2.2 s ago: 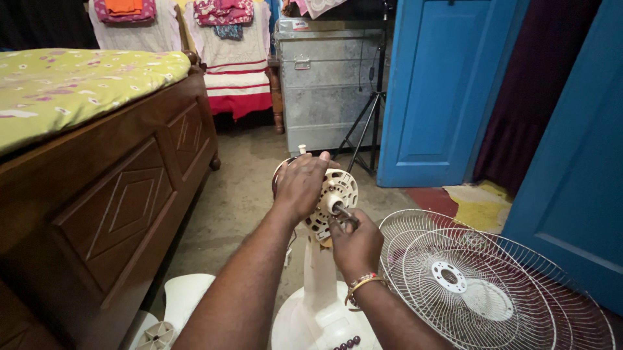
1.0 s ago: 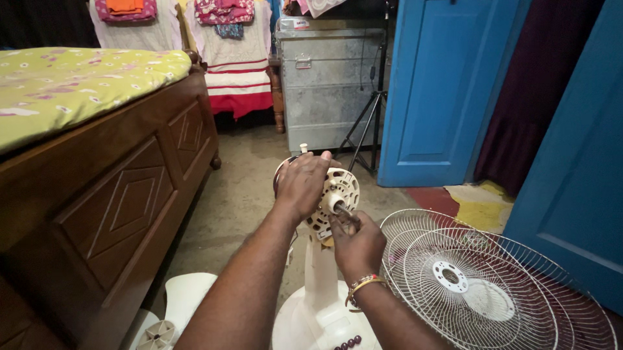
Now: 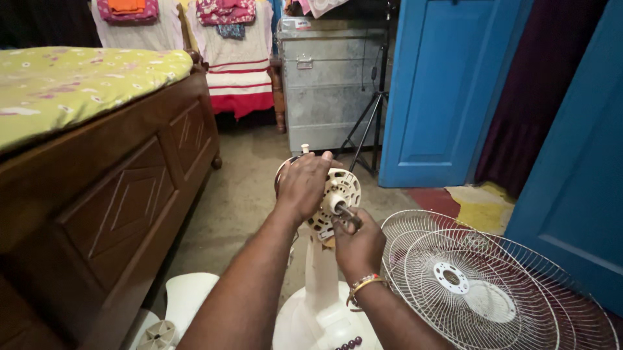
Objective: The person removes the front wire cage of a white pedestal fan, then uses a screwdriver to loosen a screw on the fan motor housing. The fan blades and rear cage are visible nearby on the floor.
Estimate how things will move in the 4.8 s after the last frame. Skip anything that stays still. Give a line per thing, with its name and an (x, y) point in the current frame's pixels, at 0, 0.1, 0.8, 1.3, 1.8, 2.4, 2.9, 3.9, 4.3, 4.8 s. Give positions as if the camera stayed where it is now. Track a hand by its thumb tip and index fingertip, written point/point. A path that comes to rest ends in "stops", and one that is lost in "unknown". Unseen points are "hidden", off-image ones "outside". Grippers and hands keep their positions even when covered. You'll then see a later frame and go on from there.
left hand: (326, 157)/(337, 167) (325, 157)/(337, 167) (324, 153)/(338, 171) (328, 154)/(339, 170) (317, 190)/(311, 181) (316, 215)/(320, 213) stops
right hand: (335, 221)/(344, 218) (336, 221)/(346, 217) (323, 212)/(323, 219) (324, 210)/(323, 213) (355, 230)/(359, 232) (338, 191)/(339, 218) (335, 202)/(337, 211) (338, 192)/(335, 220) stops

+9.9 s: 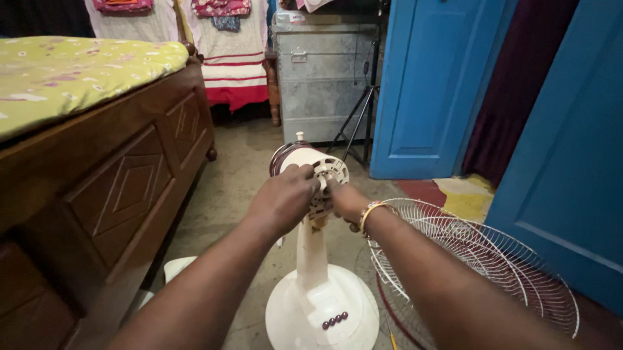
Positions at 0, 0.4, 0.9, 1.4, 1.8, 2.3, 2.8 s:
right hand: (328, 175)/(328, 203) (340, 200)/(341, 194) (334, 260)/(344, 203) (329, 260)/(341, 199) (331, 260)/(342, 200) (375, 231)/(359, 240) (397, 229)/(365, 241)

